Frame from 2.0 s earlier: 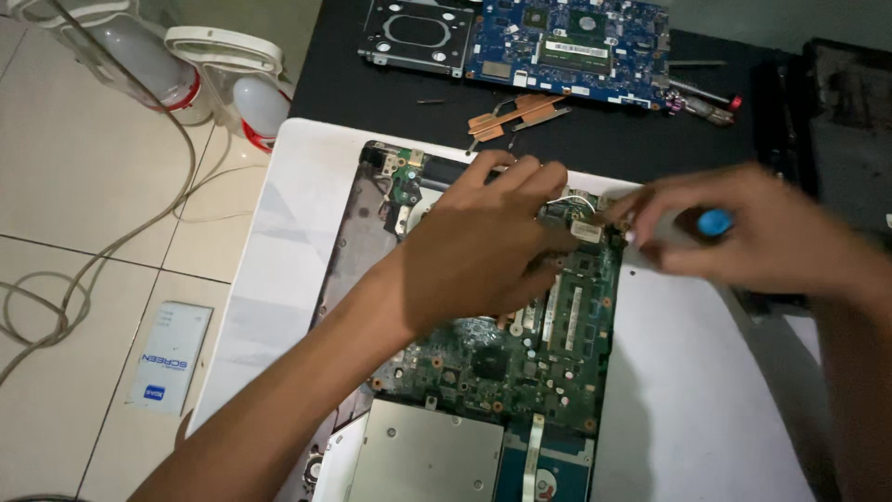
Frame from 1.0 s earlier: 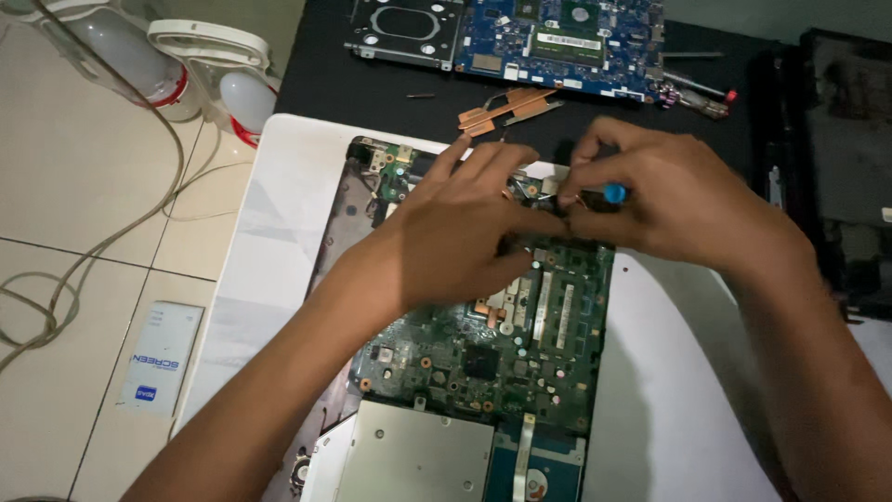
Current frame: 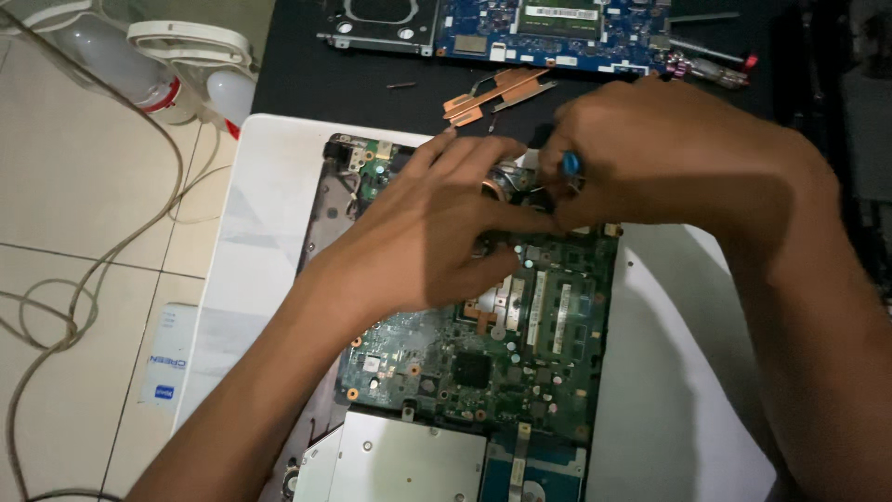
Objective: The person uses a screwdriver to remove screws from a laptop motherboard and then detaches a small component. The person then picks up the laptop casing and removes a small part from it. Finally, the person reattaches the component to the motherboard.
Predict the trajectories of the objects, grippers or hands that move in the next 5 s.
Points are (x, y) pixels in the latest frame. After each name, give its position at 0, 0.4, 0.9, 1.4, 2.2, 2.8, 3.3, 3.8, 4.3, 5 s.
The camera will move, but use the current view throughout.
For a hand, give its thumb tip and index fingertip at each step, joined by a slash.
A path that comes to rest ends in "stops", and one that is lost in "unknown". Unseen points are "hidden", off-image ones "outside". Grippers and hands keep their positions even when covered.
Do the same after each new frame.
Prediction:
blue and black screwdriver: (571, 170) (571, 167) (633, 90) (608, 133) (613, 135) (606, 139) (610, 142) (602, 155) (603, 143) (602, 147)
left hand: (508, 256)/(557, 227) (512, 257)/(559, 231) (505, 259)/(566, 229) (509, 260)/(568, 224) (517, 264)/(572, 228) (514, 261)/(571, 230) (510, 260)/(569, 230) (514, 263)/(562, 230) (512, 262)/(575, 226) (517, 264)/(576, 228)
right hand: (572, 216)/(611, 192) (576, 213)/(595, 220) (608, 159)/(584, 103) (593, 132)/(575, 119) (588, 144)/(584, 132) (577, 155)/(567, 139) (589, 166)/(579, 138) (581, 153)/(616, 151) (561, 133)/(635, 156) (563, 126)/(642, 174)

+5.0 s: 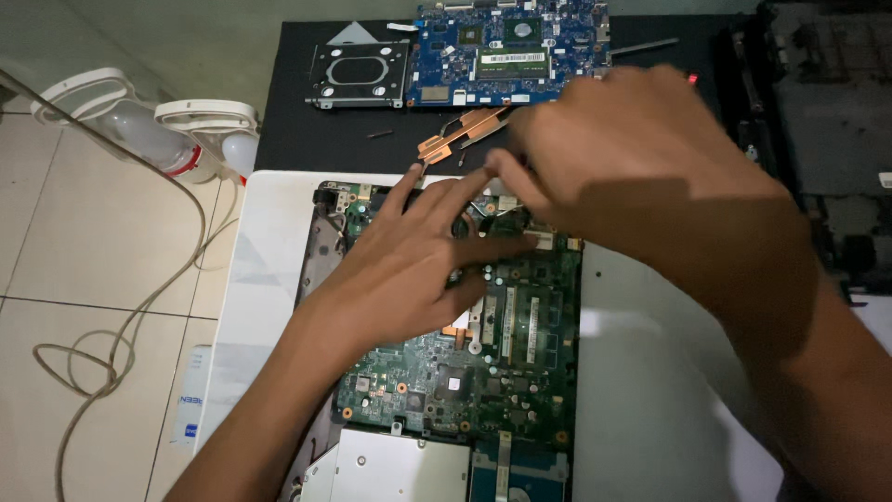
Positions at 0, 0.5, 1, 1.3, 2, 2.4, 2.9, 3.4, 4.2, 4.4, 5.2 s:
blue and black screwdriver: (537, 172) (534, 175) (543, 166) (541, 165) (550, 172) (544, 167) (536, 183) (531, 199) (524, 206) (527, 191) (542, 179)
left hand: (484, 282)/(534, 244) (479, 285)/(517, 255) (483, 273)/(533, 241) (477, 271)/(528, 242) (471, 258)/(496, 238) (482, 284)/(528, 237) (483, 293)/(529, 241) (479, 282)/(524, 243) stops
right hand: (503, 157)/(578, 192) (508, 213)/(536, 172) (503, 167)/(540, 154) (518, 183)/(543, 169) (524, 186)/(539, 160) (524, 189)/(533, 178) (512, 199)/(541, 181) (507, 149)/(597, 200) (505, 159)/(592, 201) (500, 209)/(506, 158) (505, 185)/(580, 180)

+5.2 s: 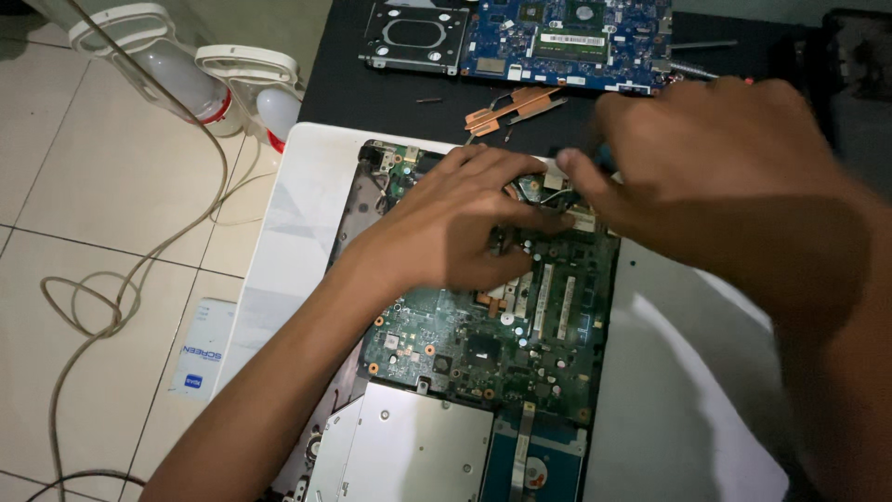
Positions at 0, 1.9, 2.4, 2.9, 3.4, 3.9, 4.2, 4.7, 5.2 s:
blue and black screwdriver: (604, 160) hidden hidden (678, 221) (675, 60) (641, 140) (665, 136) (640, 222) (657, 207)
left hand: (522, 263)/(565, 230) (527, 264)/(560, 194) (525, 262)/(558, 199) (525, 259)/(560, 194) (501, 171)/(505, 164) (502, 170)/(507, 170) stops

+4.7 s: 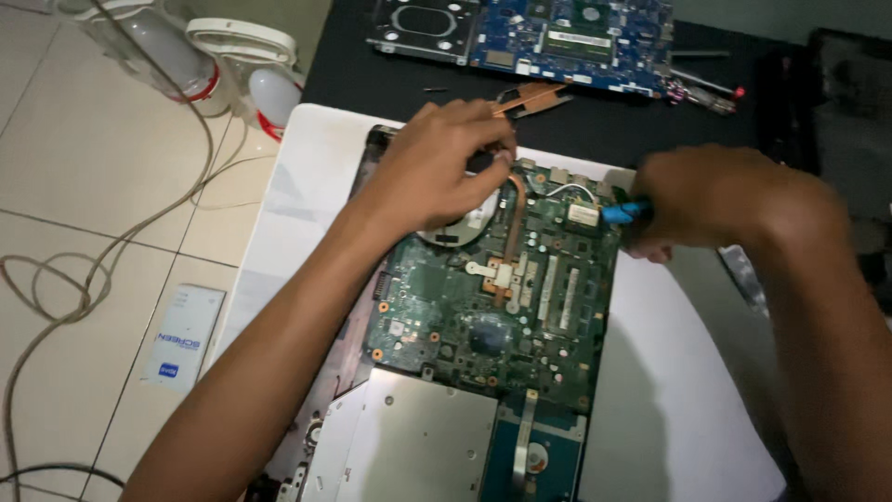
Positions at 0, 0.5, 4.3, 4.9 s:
blue and black screwdriver: (631, 212) (643, 199) (723, 92) (700, 222)
left hand: (505, 156)/(509, 159) (506, 159)/(507, 163) (477, 136)/(456, 133) (473, 133)/(462, 128)
right hand: (640, 260)/(666, 265) (647, 237)/(665, 235) (708, 135)/(715, 108) (636, 217)/(638, 201)

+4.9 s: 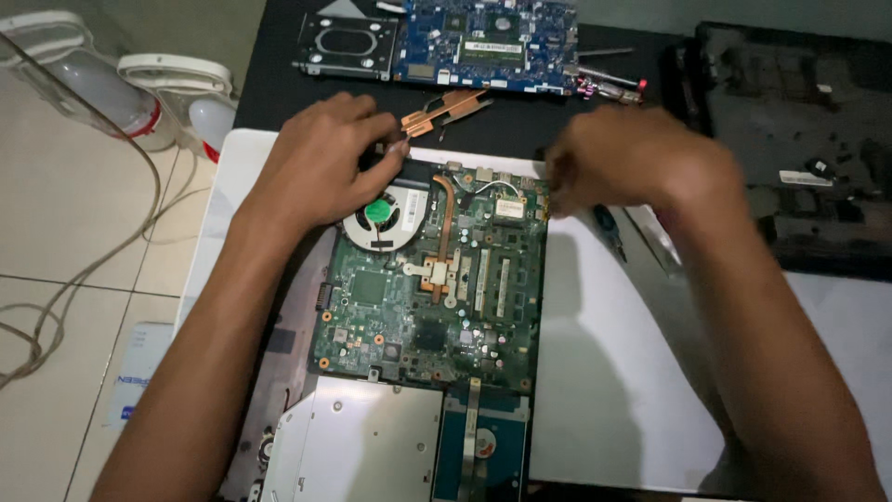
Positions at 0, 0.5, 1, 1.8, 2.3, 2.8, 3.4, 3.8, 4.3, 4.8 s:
right hand: (561, 209)/(564, 194) (554, 167)/(565, 153) (799, 72)/(802, 84) (751, 126)/(773, 119) (843, 104)/(839, 96) outside (763, 131)/(789, 134) (755, 137)/(759, 130) (788, 111)/(803, 99) (755, 139)/(755, 115)

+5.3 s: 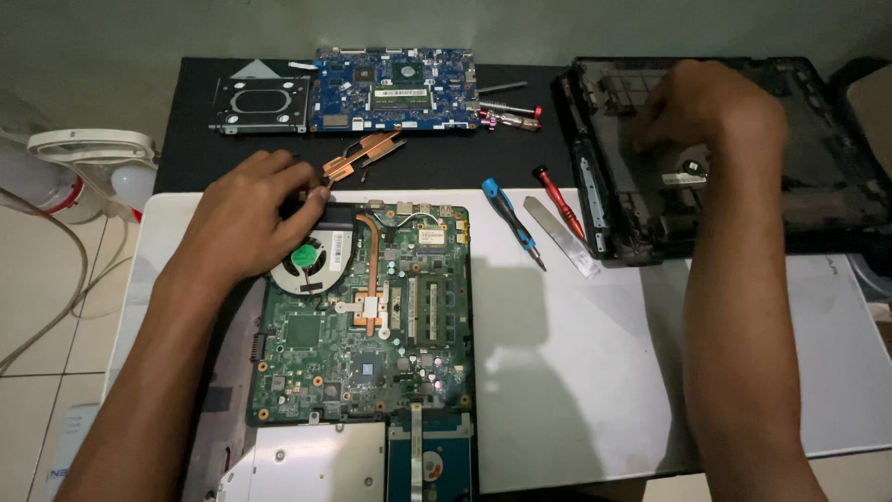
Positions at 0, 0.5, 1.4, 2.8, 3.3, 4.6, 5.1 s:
right hand: (642, 144)/(641, 134) (651, 154)/(648, 151) (642, 154)/(636, 150) (632, 151)/(625, 144) (631, 153)/(631, 151) (488, 163)/(489, 153) (547, 129)/(547, 122)

